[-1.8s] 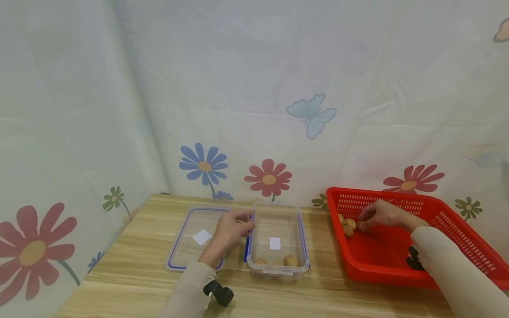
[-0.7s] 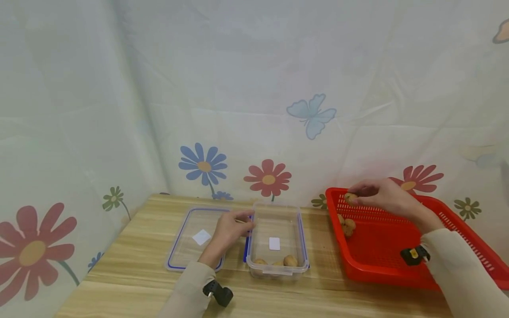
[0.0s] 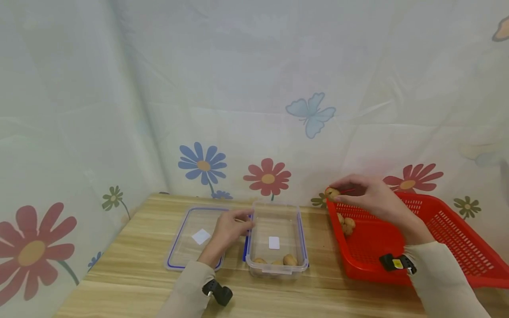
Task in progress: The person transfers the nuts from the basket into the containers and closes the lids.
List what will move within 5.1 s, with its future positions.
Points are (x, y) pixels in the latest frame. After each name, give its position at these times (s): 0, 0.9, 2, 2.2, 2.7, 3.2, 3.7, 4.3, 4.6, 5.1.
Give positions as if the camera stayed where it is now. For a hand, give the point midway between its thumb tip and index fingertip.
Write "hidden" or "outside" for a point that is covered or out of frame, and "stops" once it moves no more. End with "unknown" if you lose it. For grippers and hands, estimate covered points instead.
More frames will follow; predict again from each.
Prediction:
brown walnut: (332, 193) (293, 211) (268, 235) (266, 239) (262, 246) (261, 251) stops
right hand: (325, 193) (288, 210) (262, 232) (260, 236) (256, 242) (255, 247) (256, 247) (262, 233) (273, 219) (299, 199)

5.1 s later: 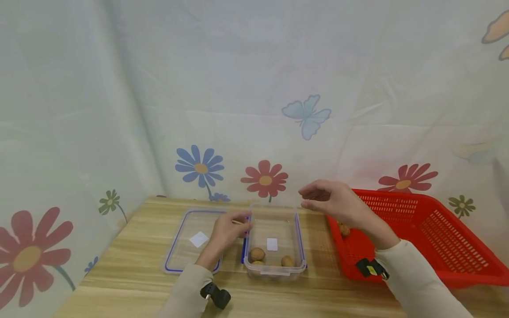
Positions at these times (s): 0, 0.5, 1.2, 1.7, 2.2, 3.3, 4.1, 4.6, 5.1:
brown walnut: (347, 223) (347, 223) (347, 223) (347, 223) (347, 223) (347, 223) (343, 200) (333, 193) (315, 198)
right hand: (296, 200) (318, 191) (333, 199) (337, 208) (338, 214) (338, 222) (334, 199) (326, 191) (310, 198)

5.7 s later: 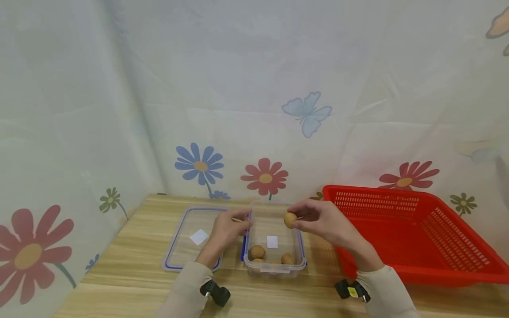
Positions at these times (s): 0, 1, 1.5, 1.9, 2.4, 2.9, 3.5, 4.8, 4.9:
brown walnut: (290, 219) (273, 248) (270, 254) (271, 255) (275, 255) stops
right hand: (285, 217) (266, 244) (266, 248) (266, 250) (267, 242) (279, 225) (306, 202) (336, 204) (335, 207)

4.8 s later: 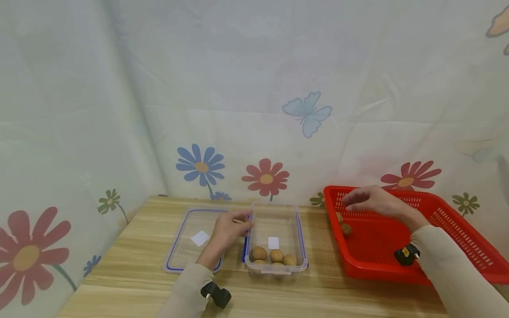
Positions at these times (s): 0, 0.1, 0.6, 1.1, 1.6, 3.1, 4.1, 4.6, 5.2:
brown walnut: (346, 230) (346, 230) (346, 230) (346, 230) (347, 230) (334, 199) (295, 237) (290, 244) (287, 250)
right hand: (337, 205) (337, 208) (335, 219) (334, 226) (336, 228) (326, 199) (288, 235) (283, 244) (280, 247)

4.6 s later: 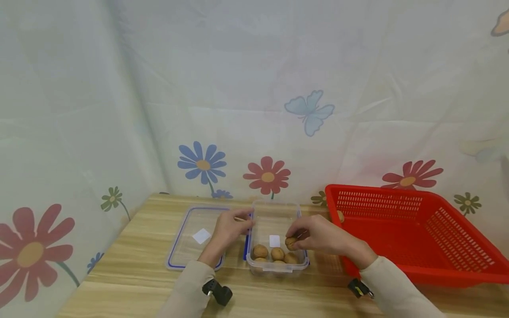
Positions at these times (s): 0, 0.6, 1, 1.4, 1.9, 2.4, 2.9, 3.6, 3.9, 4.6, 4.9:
right hand: (284, 242) (281, 245) (281, 248) (282, 244) (289, 228) (310, 203) (329, 191) (335, 200) (333, 207) (331, 214) (333, 218)

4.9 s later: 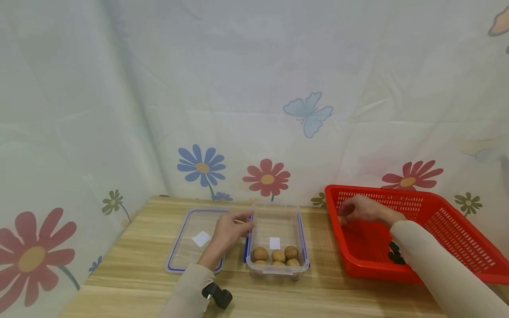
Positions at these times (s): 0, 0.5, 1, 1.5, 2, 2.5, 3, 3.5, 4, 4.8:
brown walnut: (343, 219) (346, 225) (346, 211) (344, 199) (326, 194) (309, 200) (290, 208) (273, 220) (265, 230) (263, 240)
right hand: (333, 219) (332, 222) (335, 210) (332, 197) (318, 194) (302, 196) (284, 205) (268, 216) (259, 226) (256, 236)

